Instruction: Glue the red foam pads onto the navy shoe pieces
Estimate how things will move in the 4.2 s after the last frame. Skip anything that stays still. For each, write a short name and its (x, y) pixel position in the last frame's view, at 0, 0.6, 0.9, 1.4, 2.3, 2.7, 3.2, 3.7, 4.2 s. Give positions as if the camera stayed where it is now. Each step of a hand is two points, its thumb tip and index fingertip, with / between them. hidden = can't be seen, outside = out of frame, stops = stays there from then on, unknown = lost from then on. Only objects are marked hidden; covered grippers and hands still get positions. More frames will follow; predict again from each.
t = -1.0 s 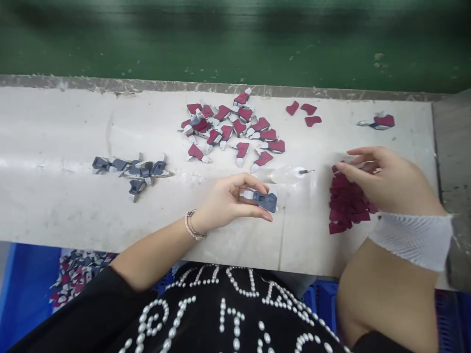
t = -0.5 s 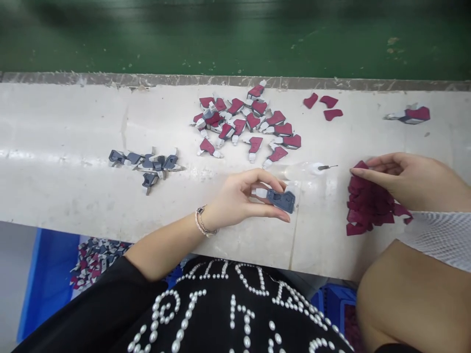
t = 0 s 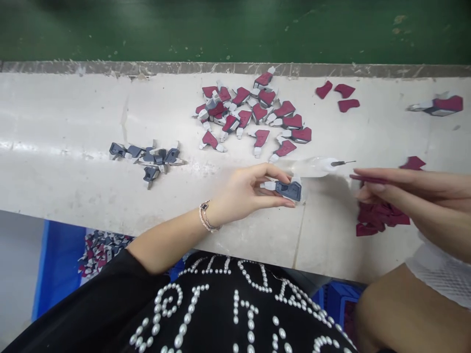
navy and grey shoe piece: (287, 190) (288, 187) (290, 190) (294, 194) (301, 204) (298, 198) (302, 194) (305, 211) (299, 212)
red foam pad: (349, 182) (301, 216) (293, 208) (295, 198) (297, 212) (292, 205) (296, 200) hidden hidden
left hand: (294, 208)/(288, 185) (294, 203)/(286, 185) (295, 205)/(288, 188) (299, 213)/(300, 192) (302, 228)/(306, 208) (299, 220)/(310, 199) (296, 212)/(302, 177) (301, 222)/(298, 210) (299, 224)/(303, 193)

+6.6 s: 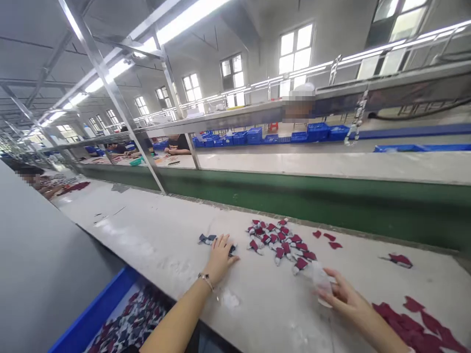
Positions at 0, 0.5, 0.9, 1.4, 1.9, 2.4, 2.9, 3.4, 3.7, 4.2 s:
clear glue bottle with needle tip: (321, 281) (358, 286) (367, 282) (343, 274) (345, 282) (345, 280) (335, 282) stops
navy and grey shoe piece: (231, 250) (287, 259) (286, 269) (295, 274) (300, 283) (297, 272) (301, 285) stops
left hand: (237, 259)/(234, 247) (292, 258)/(289, 257) (301, 272)/(292, 281) (305, 281)/(300, 281) (308, 285)/(310, 287) (306, 284)/(304, 281) (312, 305)/(308, 292) stops
right hand: (315, 280)/(312, 272) (343, 284)/(342, 265) (363, 278)/(349, 278) (333, 279)/(335, 274) (330, 290)/(330, 274) (336, 282)/(337, 276) (313, 282)/(326, 283) stops

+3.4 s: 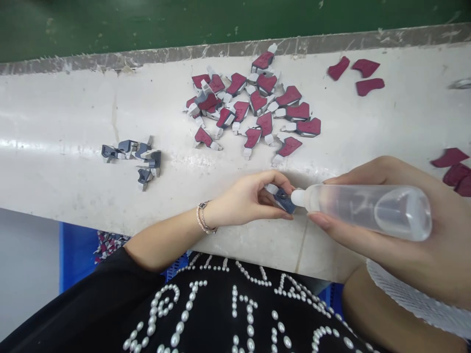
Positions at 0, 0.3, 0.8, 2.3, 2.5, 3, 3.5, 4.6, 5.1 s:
clear glue bottle with needle tip: (366, 208) (372, 208) (373, 207) (387, 222) (387, 222) (389, 211) (381, 210) (441, 189) (309, 165)
right hand: (307, 210)/(332, 201) (313, 210)/(338, 203) (312, 207)/(338, 201) (323, 225)/(344, 214) (328, 229)/(348, 215) (333, 213)/(358, 207) (334, 210)/(353, 205) (360, 183)/(382, 140) (293, 171)/(294, 151)

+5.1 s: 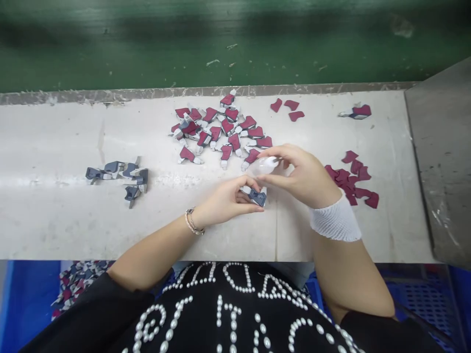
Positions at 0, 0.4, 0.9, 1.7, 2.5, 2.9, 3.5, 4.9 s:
navy and grey shoe piece: (256, 196) (257, 200) (268, 208) (263, 210) (256, 210) (257, 208) (264, 204) (270, 212)
red foam pad: (350, 157) (350, 159) (341, 155) (327, 151) (327, 172) (300, 206) (274, 221) (274, 222)
left hand: (265, 212)/(258, 194) (267, 215)/(260, 197) (275, 221)/(269, 206) (272, 220)/(265, 206) (265, 222)/(257, 207) (267, 219)/(256, 205) (265, 212)/(266, 203) (274, 228)/(273, 214)
right hand: (258, 175)/(257, 160) (343, 156)/(348, 148) (334, 162)/(350, 164) (317, 142)/(322, 139) (317, 161)/(325, 164) (298, 201)/(284, 189) (273, 218)/(273, 206) (271, 209)/(267, 216)

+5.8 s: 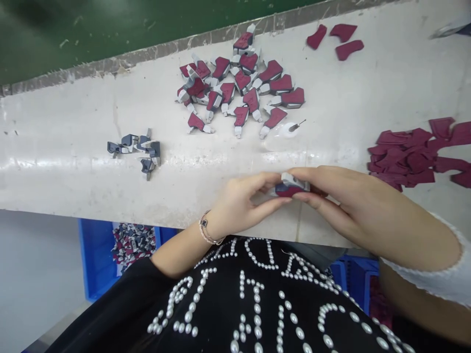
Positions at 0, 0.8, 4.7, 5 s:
clear glue bottle with needle tip: (286, 131) (286, 131) (386, 149) (403, 140)
navy and grey shoe piece: (291, 184) (293, 199) hidden hidden
left hand: (291, 204)/(286, 185) (293, 212)/(284, 204) (282, 168)/(287, 140) (284, 168)/(288, 140)
right hand: (298, 194)/(279, 184) (295, 213)/(292, 204) (335, 148)/(334, 146) (347, 129)/(343, 141)

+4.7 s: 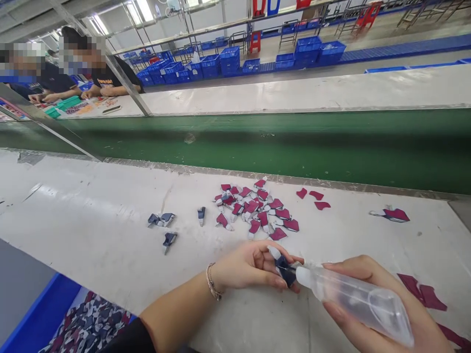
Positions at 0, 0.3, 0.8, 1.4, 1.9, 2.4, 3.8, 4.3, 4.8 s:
clear glue bottle with needle tip: (357, 299) (357, 298) (357, 301) (359, 309) (370, 310) (368, 304) (404, 332) (345, 253) (315, 247)
left hand: (288, 290)/(291, 263) (290, 291)/(291, 265) (292, 288)/(296, 264) (289, 285)/(293, 260) (285, 281)/(290, 256) (283, 279)/(293, 255) (277, 283)/(279, 256) (278, 284)/(275, 256) (287, 292)/(280, 261)
right hand: (320, 289)/(323, 283) (318, 284)/(325, 284) (316, 285)/(320, 281) (317, 291)/(323, 296) (327, 289)/(339, 303) (325, 284)/(335, 292) (355, 313)/(357, 292) (325, 257)/(326, 241) (344, 270)/(352, 262)

